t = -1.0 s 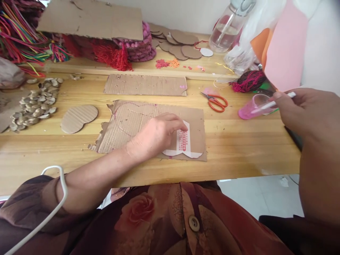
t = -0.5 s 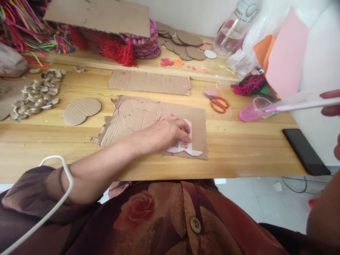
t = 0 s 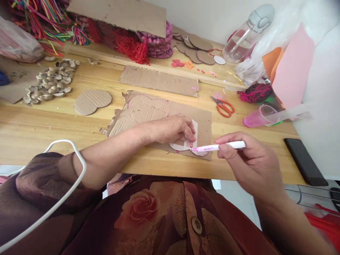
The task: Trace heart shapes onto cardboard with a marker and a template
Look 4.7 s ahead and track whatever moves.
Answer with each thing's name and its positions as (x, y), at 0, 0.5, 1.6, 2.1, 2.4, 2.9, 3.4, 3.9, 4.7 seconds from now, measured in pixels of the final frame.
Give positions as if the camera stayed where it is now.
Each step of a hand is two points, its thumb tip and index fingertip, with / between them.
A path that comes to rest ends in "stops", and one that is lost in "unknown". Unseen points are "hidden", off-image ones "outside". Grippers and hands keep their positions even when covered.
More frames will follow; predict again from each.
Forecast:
white marker with pink tip: (219, 147) (183, 145) (174, 131) (173, 148) (178, 148) (180, 149) (196, 156) (189, 158) (206, 156)
left hand: (186, 135)/(195, 144) (182, 138)/(191, 143) (182, 135)/(188, 137) (180, 137)/(189, 140) (180, 138)/(190, 142) (181, 137)/(191, 140) (182, 137)/(192, 142) stops
right hand: (220, 144)/(217, 145) (182, 145)/(179, 143) (170, 130)/(170, 130) (168, 148)/(167, 148) (173, 149)/(172, 149) (175, 150)/(174, 149) (193, 155)/(190, 156) (186, 159)/(182, 156) (203, 157)/(198, 156)

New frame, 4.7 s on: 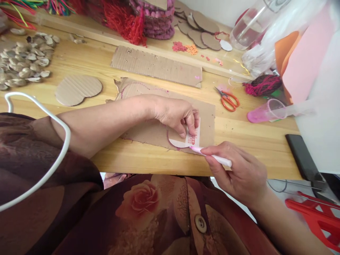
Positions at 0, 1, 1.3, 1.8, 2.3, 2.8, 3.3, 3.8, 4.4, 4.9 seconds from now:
white marker with pink tip: (211, 156) (218, 164) (214, 161) (214, 162) (230, 167) (231, 165) (221, 165) (240, 153) (240, 163) (239, 157)
left hand: (184, 136)/(193, 139) (191, 139)/(188, 145) (191, 138)/(189, 143) (191, 137)/(189, 142) (191, 137)/(189, 141) (196, 139)/(192, 141) unknown
right hand: (207, 156)/(202, 155) (215, 165)/(210, 163) (211, 163)/(207, 160) (212, 163)/(208, 161) (227, 169)/(223, 166) (228, 166)/(224, 164) (218, 169)/(215, 166) (237, 151)/(234, 152) (236, 162)/(233, 162) (237, 156)/(232, 155)

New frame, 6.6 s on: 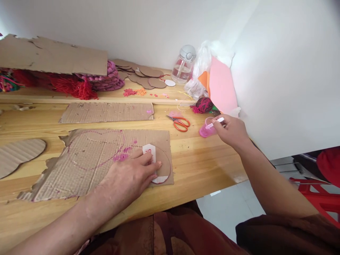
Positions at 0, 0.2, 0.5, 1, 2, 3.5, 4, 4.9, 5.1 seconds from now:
white marker with pink tip: (215, 123) (217, 126) (219, 132) (220, 135) (246, 132) (185, 164) (182, 151) (184, 157) (180, 148)
right hand: (214, 121)/(213, 123) (216, 124)/(215, 126) (219, 129)/(218, 131) (217, 133)/(217, 134) (244, 132)/(231, 128) (181, 161)/(182, 164) (178, 149)/(180, 150) (181, 155)/(182, 158) (177, 145)/(178, 148)

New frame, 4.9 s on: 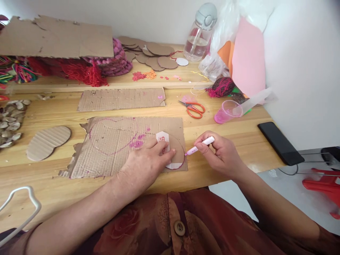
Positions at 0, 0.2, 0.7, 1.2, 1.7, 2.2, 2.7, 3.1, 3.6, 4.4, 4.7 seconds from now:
white marker with pink tip: (200, 146) (196, 136) (181, 125) (172, 123) (182, 128) (173, 126) (190, 134) (196, 143) (197, 140) (258, 114) (251, 103)
right hand: (197, 144)/(197, 146) (193, 133)/(194, 136) (177, 123)/(180, 126) (170, 122)/(171, 125) (179, 126)/(180, 130) (170, 126)/(170, 129) (185, 133)/(185, 136) (194, 144)/(192, 144) (194, 139)/(193, 142) (258, 107)/(254, 110) (248, 96)/(249, 100)

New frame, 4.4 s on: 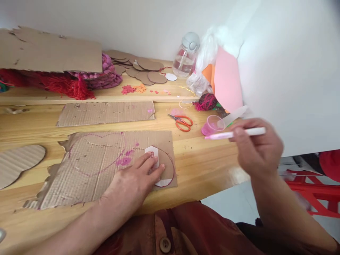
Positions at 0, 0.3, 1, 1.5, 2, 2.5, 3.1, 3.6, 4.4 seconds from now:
white marker with pink tip: (235, 134) (230, 120) (227, 138) (223, 130) (197, 133) (156, 136) (115, 162) (110, 163) (131, 138)
left hand: (149, 174)/(161, 168) (149, 173)/(161, 168) (149, 174)/(161, 169) (151, 174)/(162, 168) (156, 180)/(164, 166) (162, 180)/(165, 164) (156, 178)/(164, 163) (157, 177)/(163, 165) (162, 178)/(165, 164)
right hand: (235, 128)/(232, 130) (228, 114)/(229, 117) (225, 134)/(225, 134) (220, 127)/(221, 127) unknown

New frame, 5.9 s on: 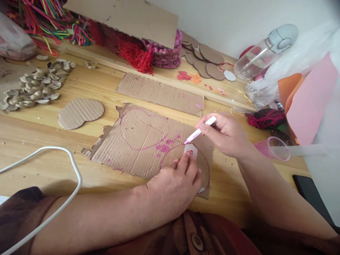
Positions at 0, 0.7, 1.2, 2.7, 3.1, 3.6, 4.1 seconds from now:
white marker with pink tip: (200, 130) (210, 133) (209, 133) (198, 133) (191, 134) (194, 132) (203, 134)
right hand: (196, 126)/(198, 130) (207, 127)/(208, 133) (206, 128)/(208, 134) (197, 128)/(196, 133) (188, 129)/(189, 134) (189, 127)/(191, 132) (202, 128)/(201, 133)

